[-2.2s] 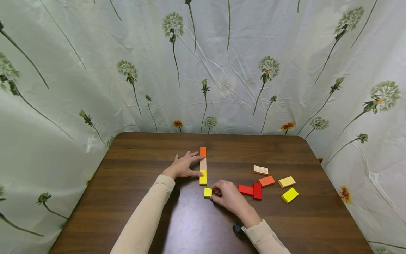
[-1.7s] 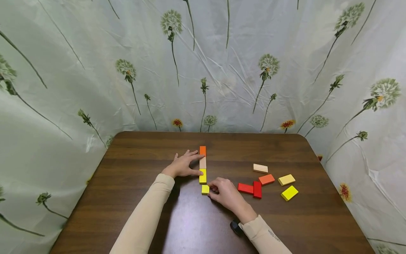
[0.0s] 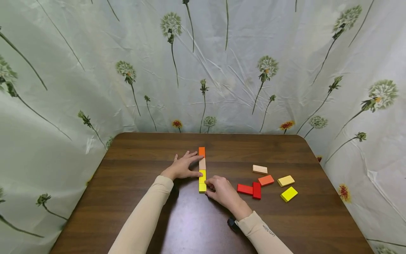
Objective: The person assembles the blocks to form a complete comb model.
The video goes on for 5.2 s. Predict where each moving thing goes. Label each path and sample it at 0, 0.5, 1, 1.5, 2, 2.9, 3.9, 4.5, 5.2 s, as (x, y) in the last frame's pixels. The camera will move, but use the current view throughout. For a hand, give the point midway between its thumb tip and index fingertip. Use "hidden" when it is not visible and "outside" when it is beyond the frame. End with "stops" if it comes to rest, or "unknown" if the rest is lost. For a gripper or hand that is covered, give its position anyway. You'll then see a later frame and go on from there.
red rectangular block: (245, 189) (245, 189) (245, 189) (245, 189) (245, 189) (245, 189) (244, 189) (238, 190) (235, 194)
right hand: (203, 190) (204, 191) (204, 190) (204, 190) (204, 190) (214, 190) (241, 190) (234, 189) (234, 196)

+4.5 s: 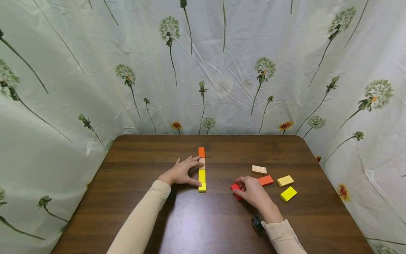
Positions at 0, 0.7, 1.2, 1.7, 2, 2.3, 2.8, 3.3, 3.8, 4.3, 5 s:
red rectangular block: (237, 190) (234, 194) (232, 195) (232, 195) (228, 195) (223, 195) (212, 199) (206, 200) (204, 199) stops
right hand: (233, 190) (233, 196) (233, 198) (232, 199) (229, 198) (224, 198) (212, 201) (206, 203) stops

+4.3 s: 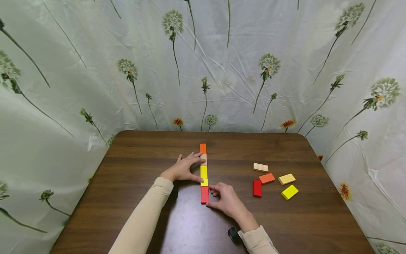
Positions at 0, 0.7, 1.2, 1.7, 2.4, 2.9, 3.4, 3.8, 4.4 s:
right hand: (205, 199) (205, 199) (205, 199) (205, 199) (205, 199) (205, 199) (205, 199) (206, 200) (229, 193)

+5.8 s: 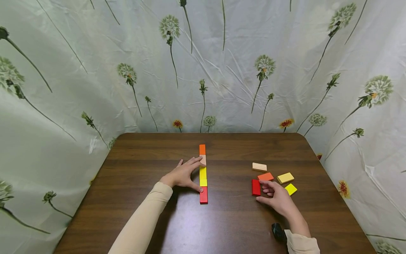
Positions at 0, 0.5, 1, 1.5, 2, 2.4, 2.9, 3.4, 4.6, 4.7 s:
red rectangular block: (256, 188) (255, 187) (255, 189) (253, 190) (244, 193) (229, 199) (215, 209) (208, 213) (204, 209) (204, 209)
right hand: (257, 192) (257, 191) (256, 192) (255, 194) (245, 196) (230, 202) (215, 212) (208, 216) (205, 213) (205, 213)

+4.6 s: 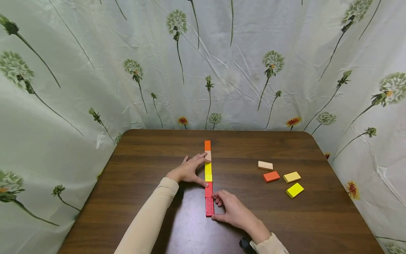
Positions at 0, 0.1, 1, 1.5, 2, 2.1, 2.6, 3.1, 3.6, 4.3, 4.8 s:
pale wooden block: (265, 165) (265, 165) (265, 165) (265, 165) (265, 165) (265, 165) (265, 165) (265, 165) (265, 165) (264, 162) (257, 157)
right hand: (210, 210) (210, 211) (209, 211) (209, 211) (210, 208) (212, 206) (241, 183) (266, 165) (266, 167) (268, 166) (260, 160)

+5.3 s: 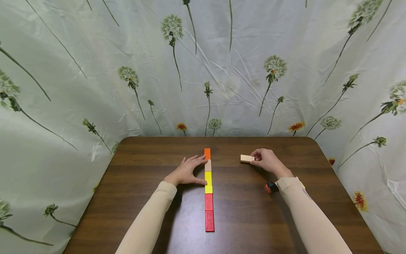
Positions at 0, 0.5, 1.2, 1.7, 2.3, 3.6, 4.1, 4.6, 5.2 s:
pale wooden block: (247, 159) (237, 156) (224, 154) (220, 153) stops
right hand: (250, 161) (240, 158) (226, 156) (221, 155) (220, 154) (224, 156) (234, 162) (245, 169) (253, 176)

